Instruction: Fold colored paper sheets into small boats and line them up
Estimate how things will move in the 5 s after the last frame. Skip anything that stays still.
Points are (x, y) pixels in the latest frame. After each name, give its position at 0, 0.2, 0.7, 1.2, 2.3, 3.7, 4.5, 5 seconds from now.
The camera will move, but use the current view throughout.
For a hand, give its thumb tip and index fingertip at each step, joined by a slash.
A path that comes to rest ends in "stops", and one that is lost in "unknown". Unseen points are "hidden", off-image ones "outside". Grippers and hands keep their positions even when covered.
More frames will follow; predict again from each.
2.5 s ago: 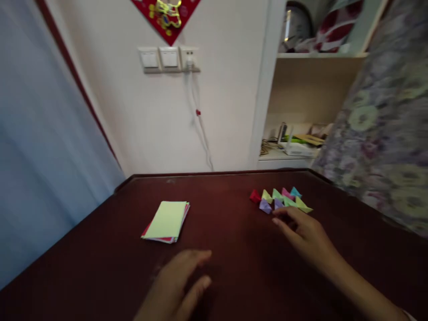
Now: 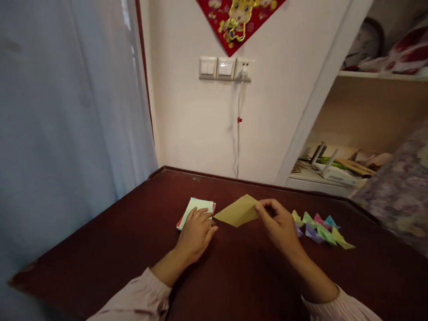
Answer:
pale yellow paper sheet: (239, 211) (252, 203) (257, 229) (260, 232) (264, 226) (253, 222) (257, 224) (260, 227)
left hand: (220, 228)/(222, 230) (226, 217)/(237, 236) (246, 221)/(249, 220) (244, 224)/(251, 225) (255, 235)/(252, 234) (248, 232)/(245, 219) (253, 243)/(252, 230) (255, 244)/(250, 233)
right hand: (258, 204)/(258, 208) (273, 204)/(270, 206) (276, 243)/(264, 233) (272, 246)/(261, 233) (267, 233)/(264, 237) (262, 252)/(262, 224) (259, 243)/(262, 249) (260, 240)/(267, 229)

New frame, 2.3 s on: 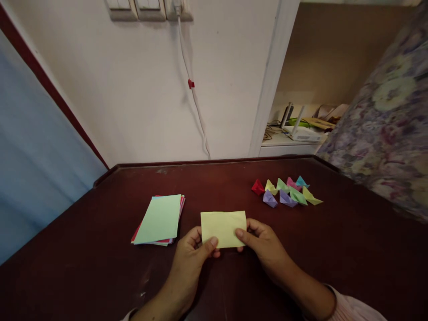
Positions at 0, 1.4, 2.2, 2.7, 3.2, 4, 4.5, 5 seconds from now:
pale yellow paper sheet: (223, 229) (212, 226) (216, 228) (221, 230) (221, 233) (220, 272) (224, 238) (228, 227)
left hand: (221, 235)/(219, 233) (212, 234)/(210, 215) (219, 245)/(220, 226) (223, 244)/(219, 229) (218, 239)/(193, 206) (229, 256)/(225, 262) (201, 224)/(204, 221) (229, 252)/(237, 238)
right hand: (234, 229)/(233, 231) (233, 250)/(228, 218) (228, 241)/(231, 248) (227, 239)/(237, 220) (233, 236)/(235, 219) (235, 233)/(227, 234) (234, 235)/(243, 254) (238, 240)/(238, 250)

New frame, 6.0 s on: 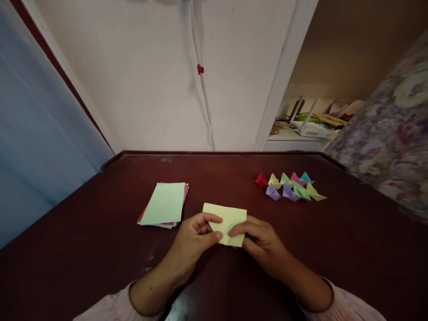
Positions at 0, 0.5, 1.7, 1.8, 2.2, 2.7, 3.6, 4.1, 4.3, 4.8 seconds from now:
pale yellow paper sheet: (225, 224) (226, 222) (230, 221) (234, 227) (241, 248) (237, 252) (238, 282) (229, 278) (231, 279) (235, 291)
left hand: (225, 234)/(222, 222) (229, 239)/(226, 217) (227, 237)/(228, 230) (231, 248)/(231, 236) (243, 274)/(238, 253) (239, 274)/(232, 257) (233, 302)/(235, 291) (228, 297)/(224, 284) (226, 298)/(222, 298) (227, 304)/(202, 243)
right hand: (239, 236)/(229, 240) (230, 228)/(238, 229) (242, 219)/(239, 208) (248, 233)/(246, 211) (237, 258)/(233, 249) (238, 258)/(233, 252) (238, 289)/(240, 282) (253, 289)/(247, 293) (246, 294)/(256, 297) (243, 303)/(247, 296)

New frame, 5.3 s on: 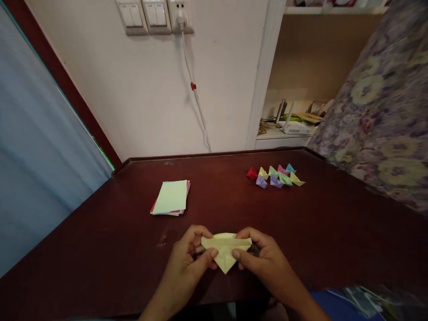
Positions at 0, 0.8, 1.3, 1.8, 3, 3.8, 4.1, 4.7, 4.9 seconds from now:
pale yellow paper sheet: (226, 251) (227, 254) (229, 249) (227, 247) (226, 245) (240, 249) (230, 261) (229, 261) (230, 266)
left hand: (219, 248)/(213, 241) (217, 258)/(209, 243) (222, 250)/(216, 249) (220, 245)/(215, 249) (225, 246)/(210, 229) (212, 243)/(233, 239) (230, 257)/(224, 255) (214, 254)/(216, 252) (211, 255)/(213, 258)
right hand: (233, 250)/(237, 251) (235, 255)/(237, 258) (235, 249)/(237, 252) (236, 243)/(232, 247) (237, 248)/(239, 235) (242, 252)/(244, 260) (234, 258)/(237, 266) (244, 258)/(239, 262) (244, 252)/(239, 263)

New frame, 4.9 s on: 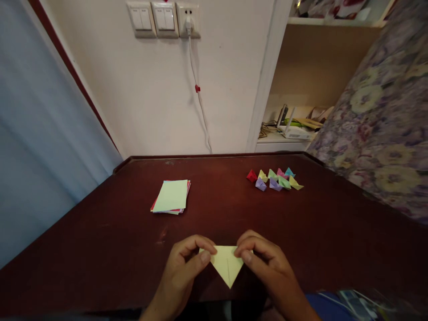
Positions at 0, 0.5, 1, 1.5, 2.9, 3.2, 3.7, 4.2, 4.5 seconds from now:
pale yellow paper sheet: (228, 263) (224, 260) (224, 255) (229, 253) (232, 254) (236, 259) (225, 263) (228, 266) (230, 268)
left hand: (210, 251)/(211, 255) (224, 251)/(224, 269) (224, 247)/(226, 259) (228, 251)/(232, 259) (228, 252)/(233, 261) (234, 252)/(235, 264) (227, 246)/(225, 256) (228, 252)/(225, 266) (231, 255)/(226, 270)
right hand: (241, 250)/(236, 261) (234, 253)/(236, 234) (231, 249)/(235, 257) (229, 253)/(236, 260) (235, 244)/(237, 255) (236, 241)/(247, 246) (239, 233)/(233, 236) (233, 243)/(233, 253) (234, 244)/(236, 255)

